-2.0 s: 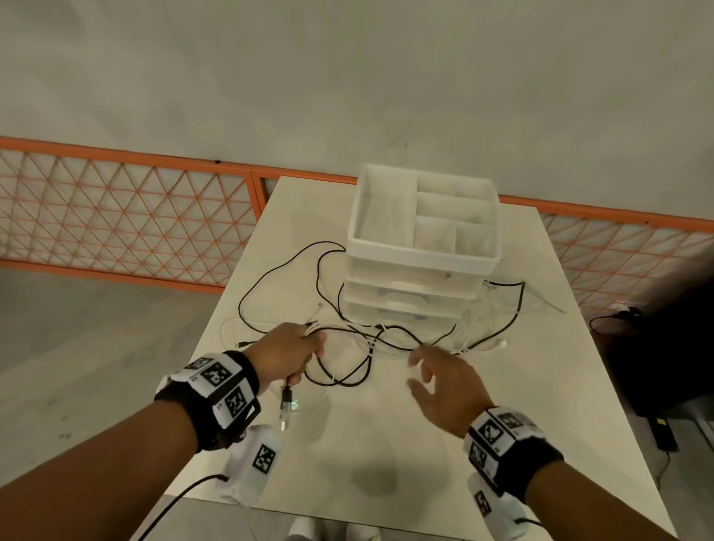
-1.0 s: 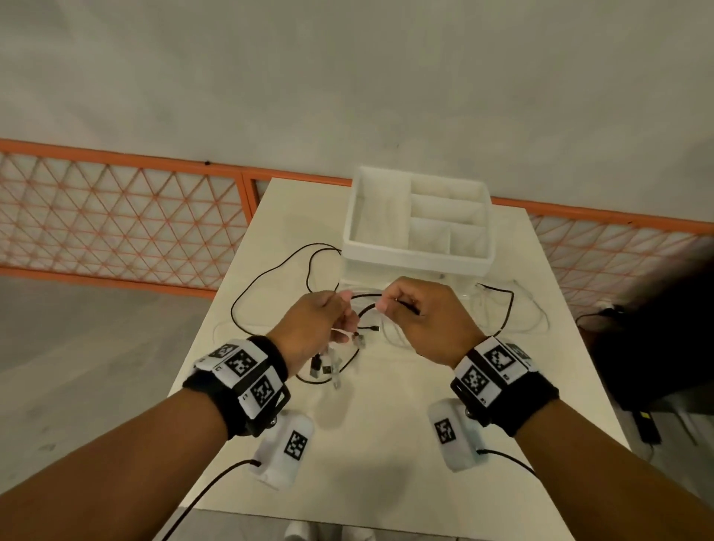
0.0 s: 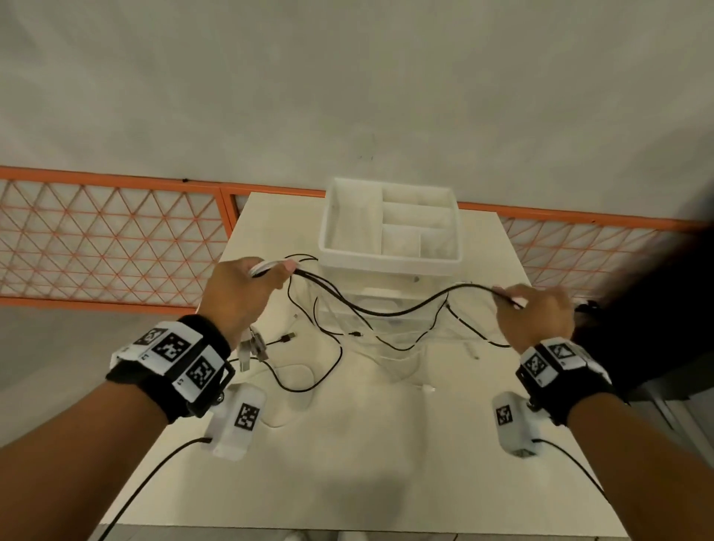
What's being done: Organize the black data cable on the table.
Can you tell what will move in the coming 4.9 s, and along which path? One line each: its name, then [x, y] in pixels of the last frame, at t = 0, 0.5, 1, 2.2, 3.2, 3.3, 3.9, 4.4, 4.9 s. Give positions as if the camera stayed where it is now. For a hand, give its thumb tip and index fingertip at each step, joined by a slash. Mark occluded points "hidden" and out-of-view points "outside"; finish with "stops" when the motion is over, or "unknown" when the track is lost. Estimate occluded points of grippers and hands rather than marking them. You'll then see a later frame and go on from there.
bundle of black and white data cables: [363, 309] [356, 285] [360, 326] [379, 320] [361, 338] [359, 330] [338, 332] [362, 280] [387, 307]
left hand: [292, 256]/[278, 285] [259, 242]/[259, 257] [291, 269]/[288, 290] [359, 281]/[367, 309] [325, 333]/[320, 350] [331, 322]/[323, 334] [280, 321]/[266, 340] [340, 281]/[340, 294] [362, 291]/[366, 298]
right hand: [489, 291]/[498, 296] [495, 300]/[501, 321] [483, 268]/[480, 219] [385, 313]/[382, 278] [386, 383]/[396, 391] [359, 397]/[358, 391] [372, 409]/[364, 404] [397, 270]/[394, 275] [414, 261]/[409, 259]

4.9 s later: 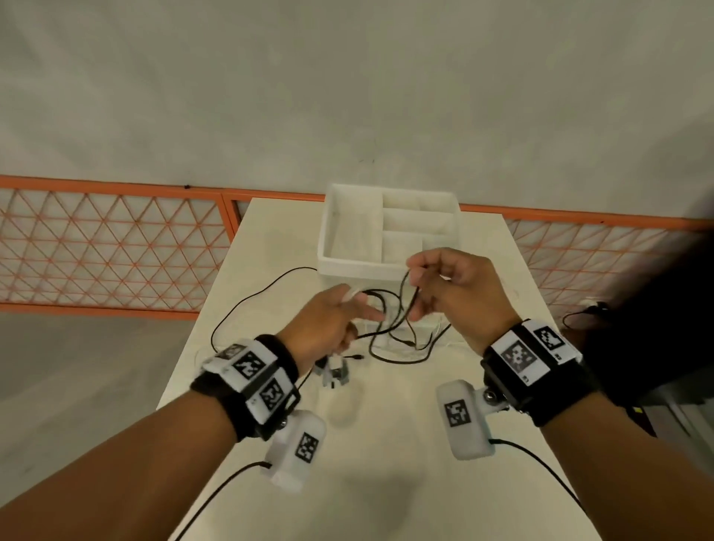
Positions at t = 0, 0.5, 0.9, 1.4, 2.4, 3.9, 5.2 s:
bundle of black and white data cables: [387, 318] [364, 330] [375, 309] [368, 304] [355, 365] [311, 348] [365, 346]
left hand: [361, 302]/[366, 309] [329, 333]/[323, 351] [365, 307]/[372, 323] [333, 304]/[343, 318] [307, 381]/[303, 402] [291, 362]/[293, 374] [309, 348]/[313, 352]
right hand: [415, 271]/[410, 269] [488, 276]/[493, 254] [376, 311]/[378, 307] [446, 299]/[452, 306] [394, 363]/[391, 346] [352, 379]/[325, 373] [497, 245]/[490, 251]

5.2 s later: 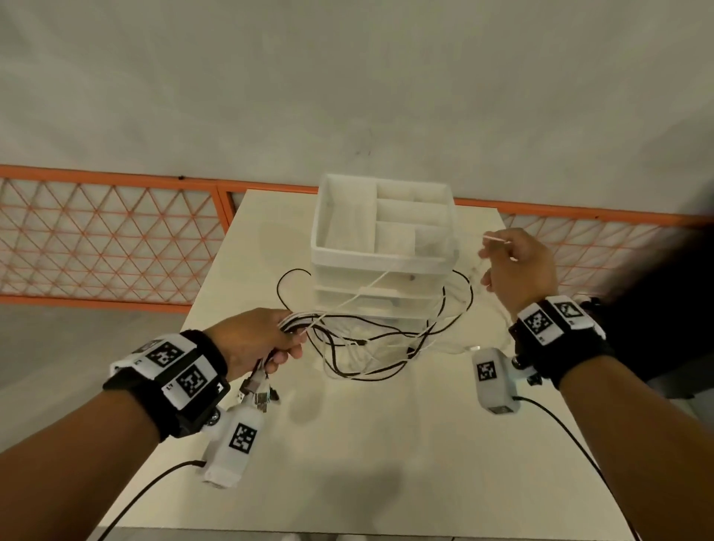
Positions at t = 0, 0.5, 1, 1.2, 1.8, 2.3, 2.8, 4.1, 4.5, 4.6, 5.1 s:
bundle of black and white data cables: [357, 335] [357, 333] [358, 330] [355, 322] [365, 343] [374, 327] [373, 323] [372, 323] [380, 340] [375, 333] [340, 310]
left hand: [301, 337]/[305, 341] [301, 301]/[301, 326] [308, 301]/[303, 327] [341, 300]/[342, 327] [300, 342]/[314, 360] [311, 311]/[320, 332] [318, 302]/[310, 328] [324, 280]/[314, 318] [325, 306]/[326, 335] [340, 309]/[338, 338] [313, 309]/[332, 327]
right hand: [490, 236]/[482, 242] [479, 241]/[476, 245] [470, 314]/[462, 295] [365, 348]/[363, 296] [388, 393]/[382, 384] [405, 385]/[410, 376] [408, 382]/[413, 389] [473, 235]/[481, 227] [433, 339]/[431, 339] [387, 328]/[388, 306] [357, 310]/[360, 307]

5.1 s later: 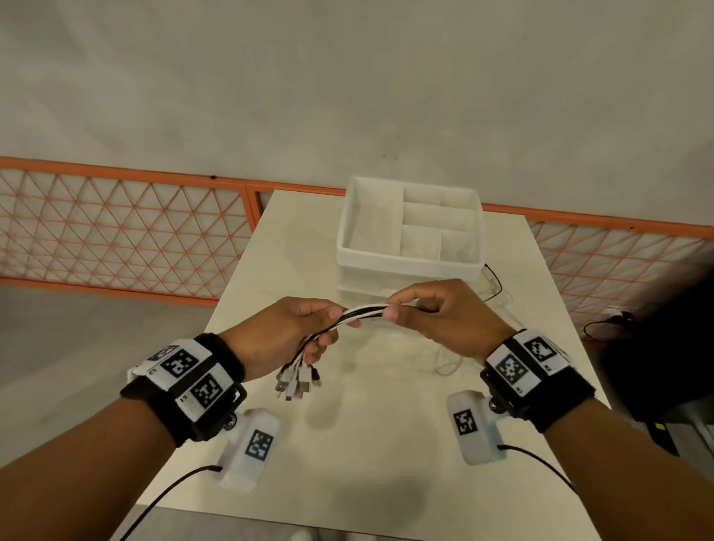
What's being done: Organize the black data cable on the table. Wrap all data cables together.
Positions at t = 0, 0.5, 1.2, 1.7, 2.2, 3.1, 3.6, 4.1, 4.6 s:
bundle of black and white data cables: [365, 311] [379, 305] [376, 282] [361, 276] [355, 290] [361, 223] [368, 247] [379, 248] [385, 275]
left hand: [339, 308]/[356, 327] [385, 285]/[371, 322] [378, 283]/[373, 282] [354, 231]/[306, 263] [351, 261]/[328, 290] [282, 160]/[271, 191] [353, 213]/[325, 251] [340, 252]/[341, 292] [311, 294]/[314, 331]
right hand: [382, 312]/[385, 309] [359, 315]/[357, 305] [397, 281]/[393, 285] [372, 323]/[386, 331] [358, 328]/[365, 316] [445, 303]/[447, 334] [381, 285]/[399, 218] [392, 238]/[396, 253] [464, 231]/[464, 267]

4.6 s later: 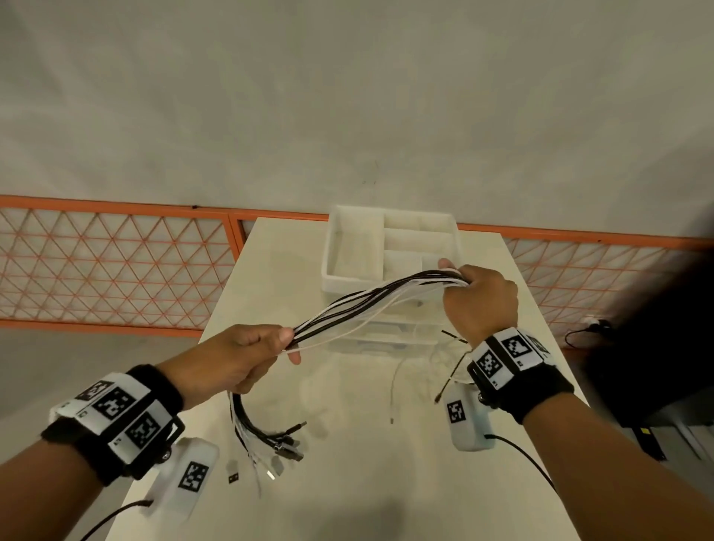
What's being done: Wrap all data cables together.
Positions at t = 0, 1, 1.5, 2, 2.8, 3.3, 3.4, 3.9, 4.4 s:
bundle of black and white data cables: [368, 301] [371, 236] [345, 241] [351, 249] [321, 241] [333, 238] [329, 232] [340, 264] [367, 270]
left hand: [297, 325]/[301, 362] [336, 216]/[340, 244] [286, 216]/[295, 232] [289, 234]/[297, 254] [286, 225]/[298, 243] [295, 222]/[310, 240] [280, 211]/[296, 227] [315, 256]/[325, 274] [346, 251]/[329, 279]
right hand: [442, 256]/[444, 289] [412, 315]/[425, 342] [412, 362]/[426, 386] [435, 323]/[418, 349] [433, 358]/[431, 322] [373, 322]/[392, 345] [400, 338]/[418, 361] [406, 352]/[417, 298] [385, 322]/[404, 332]

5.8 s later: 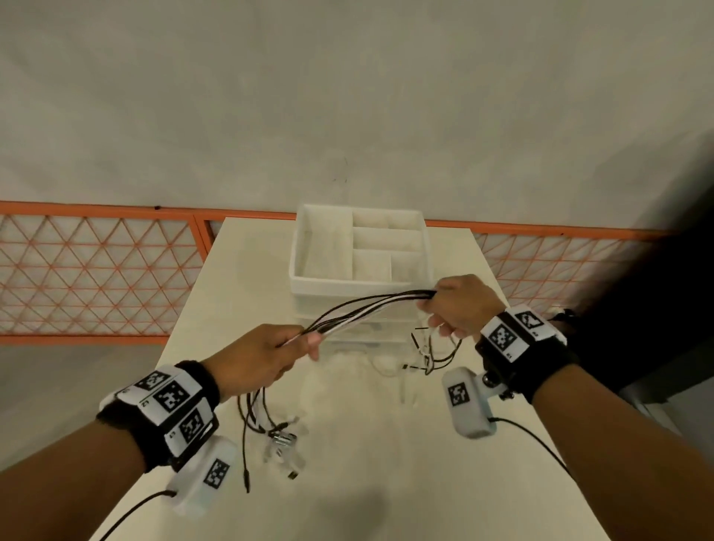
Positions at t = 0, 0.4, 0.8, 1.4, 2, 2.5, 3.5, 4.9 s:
bundle of black and white data cables: [363, 306] [361, 304] [363, 368] [360, 346] [373, 361] [362, 368] [354, 376] [345, 351]
left hand: [325, 329]/[318, 360] [270, 337]/[273, 379] [284, 338]/[276, 358] [331, 377]/[331, 378] [293, 306]/[329, 343] [330, 314]/[341, 345] [322, 326]/[326, 368] [308, 296]/[322, 340]
right hand: [420, 306]/[425, 310] [441, 253]/[448, 244] [444, 372]/[429, 347] [360, 355]/[349, 342] [339, 360]/[328, 343] [320, 376]/[321, 361] [316, 384]/[317, 369] [325, 352]/[329, 353]

